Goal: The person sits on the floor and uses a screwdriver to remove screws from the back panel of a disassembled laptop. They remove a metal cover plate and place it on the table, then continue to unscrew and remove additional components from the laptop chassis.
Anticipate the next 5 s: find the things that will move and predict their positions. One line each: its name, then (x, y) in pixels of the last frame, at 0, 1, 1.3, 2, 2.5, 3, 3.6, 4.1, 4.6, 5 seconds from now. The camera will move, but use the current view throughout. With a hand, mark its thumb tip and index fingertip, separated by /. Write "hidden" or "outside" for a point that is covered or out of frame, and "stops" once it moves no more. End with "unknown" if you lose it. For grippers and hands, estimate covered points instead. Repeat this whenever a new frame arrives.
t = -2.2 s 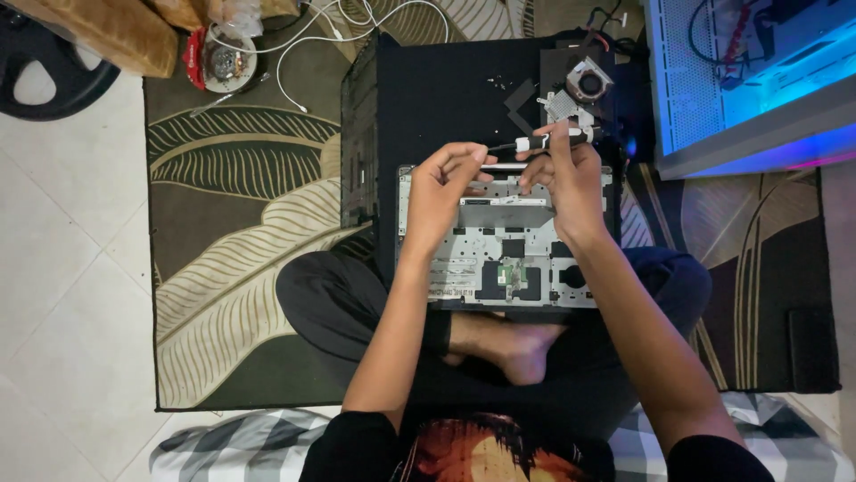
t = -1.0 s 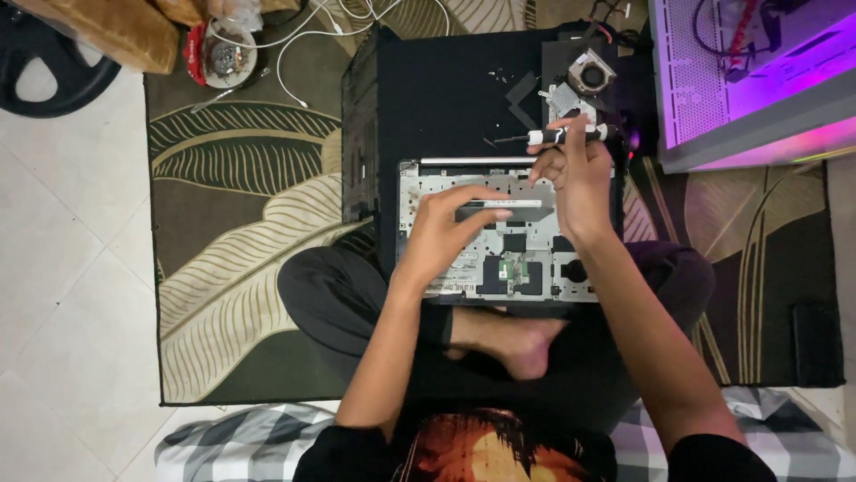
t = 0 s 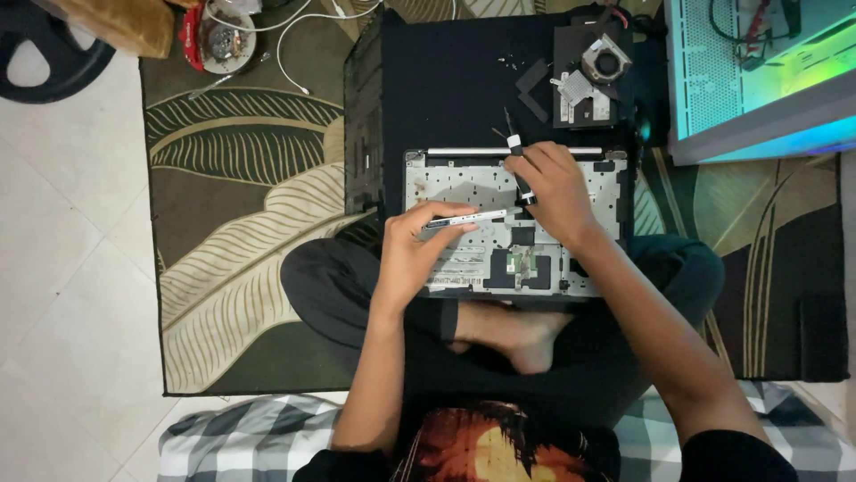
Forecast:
black and white screwdriver: (520, 166) (555, 165) (600, 226) (559, 236) (573, 234) (638, 237) (616, 247) (597, 244) (579, 250) (583, 244)
flat silver optical drive: (464, 220) (483, 219) (527, 229) (512, 234) (517, 240) (531, 240) stops
left hand: (475, 225)/(477, 211) (493, 226)/(497, 210) (539, 233)/(545, 215) (523, 241)/(522, 225) (529, 247)/(529, 233) (537, 254)/(532, 237) (541, 257)/(541, 239) stops
right hand: (518, 177)/(508, 167) (534, 168)/(538, 161) (561, 228)/(571, 228) (544, 241)/(539, 240) (545, 242)/(551, 240) (611, 241)/(619, 220) (596, 255)/(671, 254) (571, 250)/(642, 227) (548, 262)/(604, 241) (554, 251)/(613, 219)

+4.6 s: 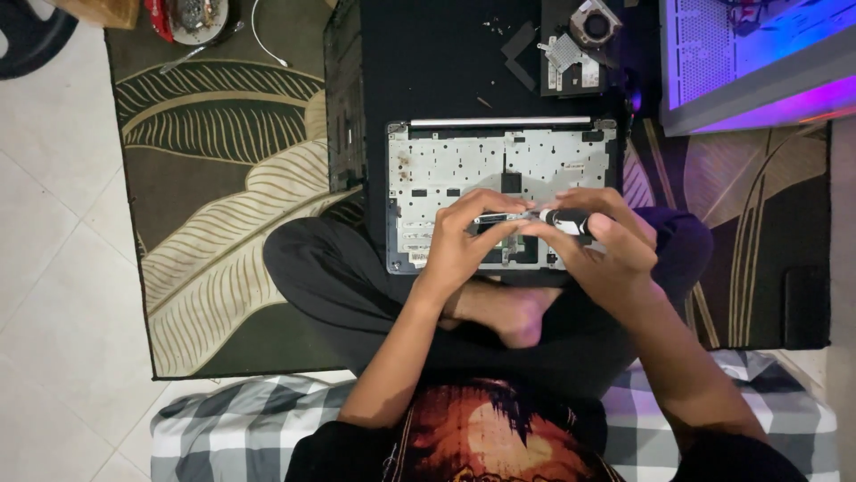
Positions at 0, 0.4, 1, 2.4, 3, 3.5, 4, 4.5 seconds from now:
right hand: (533, 234)/(589, 209) (540, 223)/(599, 187) (520, 231)/(570, 209) (532, 219)/(579, 210) (525, 220)/(578, 205) (529, 214)/(542, 207) (533, 219)/(564, 210) (564, 212)/(607, 204)

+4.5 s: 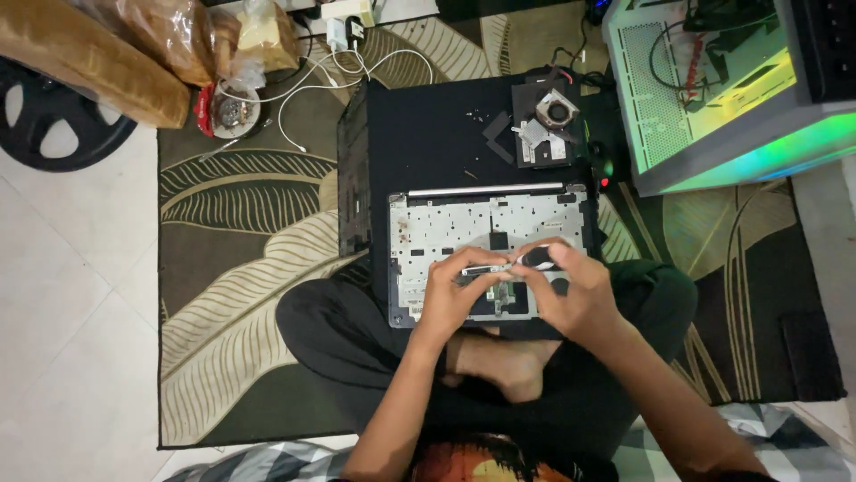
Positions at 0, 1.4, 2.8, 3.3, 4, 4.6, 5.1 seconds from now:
black and white screwdriver: (534, 257) (649, 305) (518, 253) stops
flat silver optical drive: (498, 269) (423, 130) stops
left hand: (508, 275)/(507, 261) (413, 102)/(392, 97) (402, 300)/(410, 294) (340, 282)/(354, 297) (469, 109)/(470, 103) (475, 106)/(475, 100) (471, 108)/(467, 107)
right hand: (540, 261)/(571, 251) (637, 303)/(682, 290) (509, 268)/(501, 251) (510, 268)/(500, 250) (530, 281)/(501, 250) (535, 286)/(501, 248) (527, 286)/(500, 249)

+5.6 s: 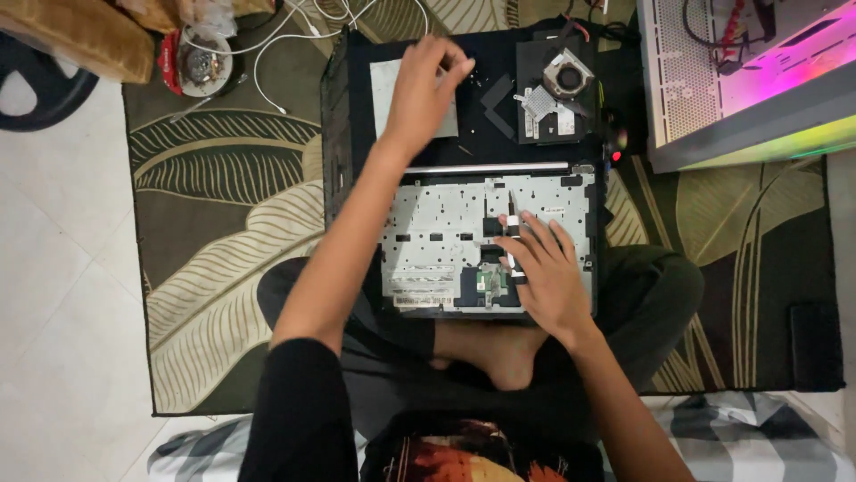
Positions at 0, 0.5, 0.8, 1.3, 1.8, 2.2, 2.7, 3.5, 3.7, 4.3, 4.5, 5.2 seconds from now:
black and white screwdriver: (514, 237) (549, 220) (528, 225) (522, 228) (530, 231) (520, 233) (545, 223) (637, 163) (633, 161) (612, 160) (614, 160) (627, 158)
left hand: (471, 62)/(464, 73) (463, 230)/(465, 231) (474, 238)/(474, 235) (463, 235)/(469, 234) (465, 236)/(470, 235) (467, 238)/(471, 235) (476, 244)/(460, 232) (511, 260)/(506, 216) stops
right hand: (523, 276)/(497, 242) (564, 223)/(540, 214) (543, 224)/(518, 223) (542, 226)/(512, 227) (541, 224)/(513, 227) (524, 233)/(512, 229) (551, 224)/(531, 215) (623, 173)/(677, 144) (617, 170)/(668, 139) (595, 168)/(639, 130) (594, 171)/(644, 137) (601, 164)/(664, 136)

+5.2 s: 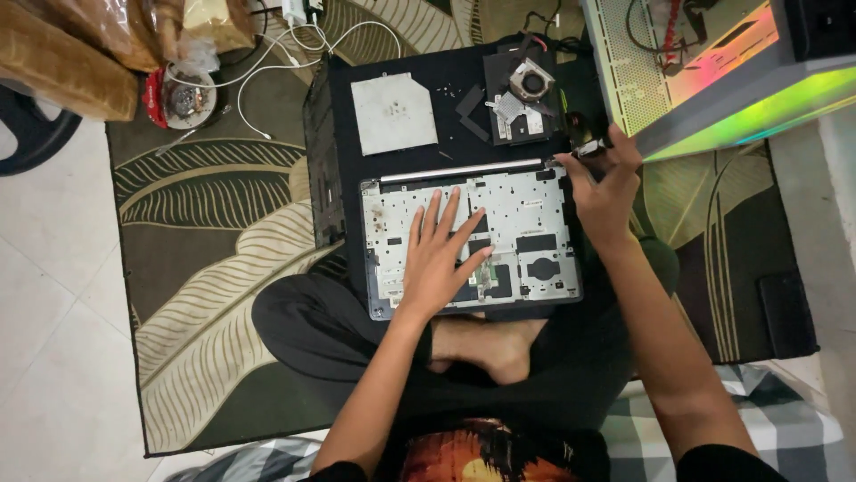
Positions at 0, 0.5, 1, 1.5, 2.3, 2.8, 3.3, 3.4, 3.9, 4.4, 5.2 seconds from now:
right hand: (567, 157)/(617, 126) (563, 159)/(592, 119) (553, 160)/(597, 127) (563, 162)/(605, 129) (558, 153)/(599, 116) (569, 163)/(619, 134) (565, 160)/(610, 125) (567, 161)/(620, 127) (565, 163)/(615, 130) (561, 160)/(603, 122) (565, 159)/(597, 115)

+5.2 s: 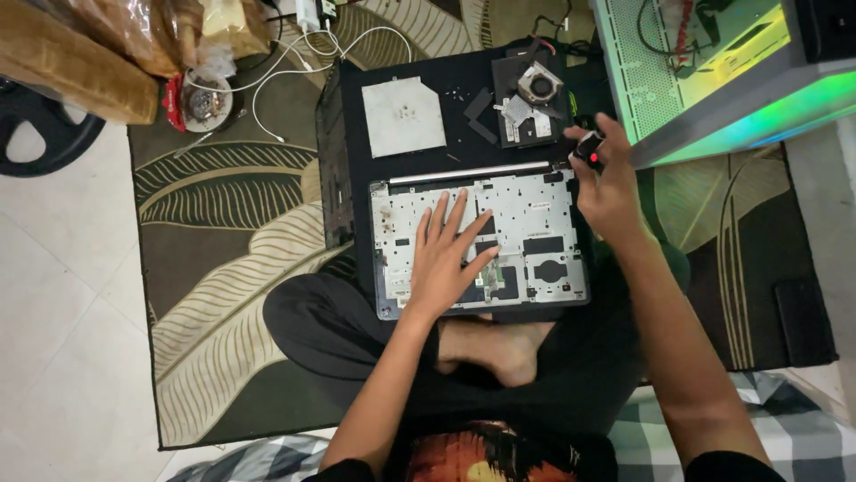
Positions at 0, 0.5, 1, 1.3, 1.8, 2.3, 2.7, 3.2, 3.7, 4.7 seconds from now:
black and white screwdriver: (587, 146) (588, 149) (586, 147) (581, 145) (585, 153) (583, 153) (587, 150) (585, 150) (540, 196) (531, 205)
left hand: (502, 248)/(492, 213) (501, 249)/(492, 212) (499, 247)/(492, 212) (498, 247)/(491, 213) (499, 247)/(492, 214) (459, 133)/(463, 122) (453, 93)/(452, 89) (453, 90)/(449, 92) (470, 218)/(474, 219) (477, 227)/(477, 227)
right hand: (571, 159)/(603, 115) (566, 162)/(607, 121) (568, 156)/(601, 115) (565, 157)/(594, 111) (571, 161)/(606, 125) (572, 161)/(604, 127) (571, 162)/(606, 126) (571, 163)/(605, 125) (504, 201)/(585, 166) (505, 212)/(567, 179)

